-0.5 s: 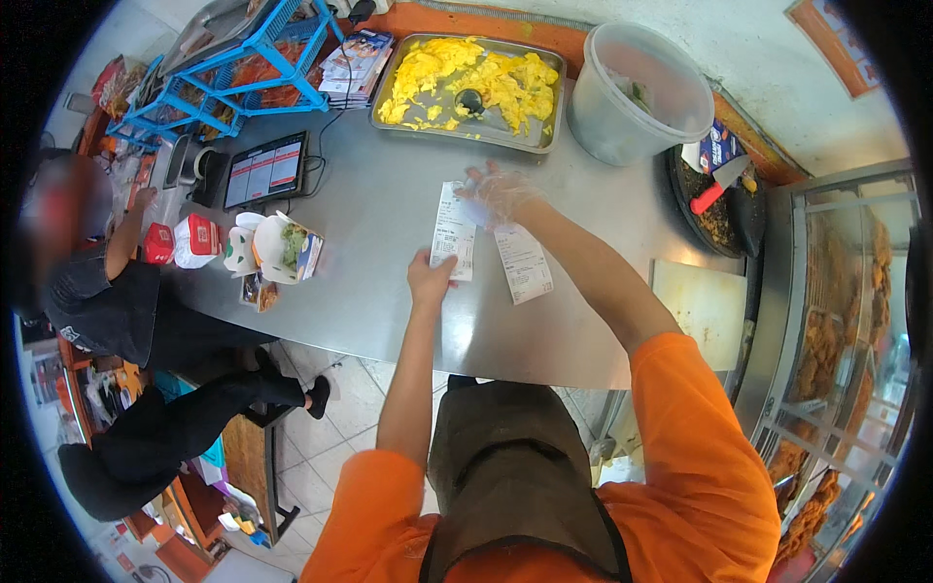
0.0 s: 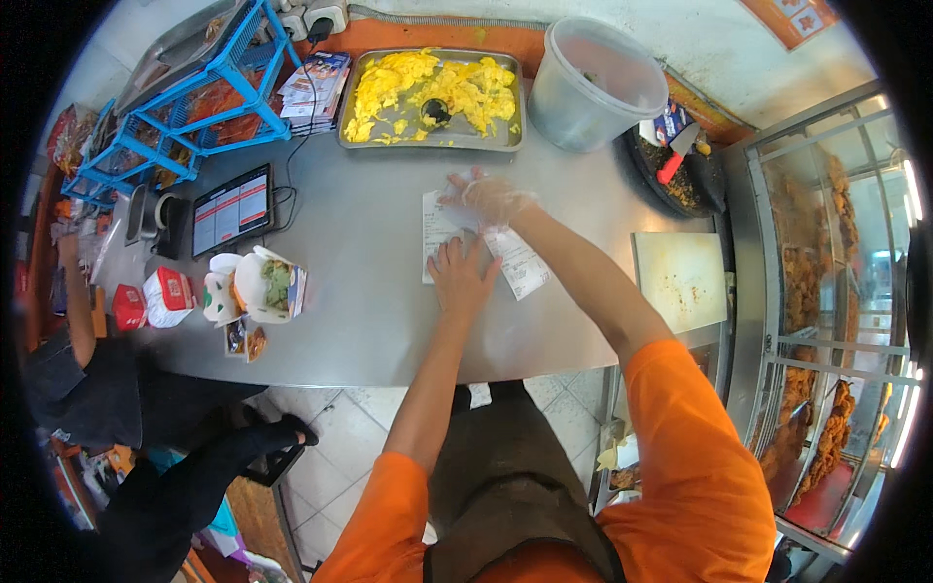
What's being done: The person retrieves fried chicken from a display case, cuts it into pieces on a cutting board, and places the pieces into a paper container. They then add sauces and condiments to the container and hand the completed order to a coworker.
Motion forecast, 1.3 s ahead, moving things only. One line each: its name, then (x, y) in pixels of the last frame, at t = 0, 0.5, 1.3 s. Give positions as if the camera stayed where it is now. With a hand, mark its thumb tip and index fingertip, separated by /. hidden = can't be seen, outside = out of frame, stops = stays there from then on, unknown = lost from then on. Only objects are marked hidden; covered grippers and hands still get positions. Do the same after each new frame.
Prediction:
long white paper receipt: (439, 236) (432, 217) hidden
round white plastic lid: (465, 206) (470, 180) hidden
left hand: (493, 267)/(475, 240) (487, 281)/(469, 254) (472, 460)/(473, 454)
right hand: (486, 230)/(443, 204) (472, 210)/(473, 194) (555, 351)/(555, 344)

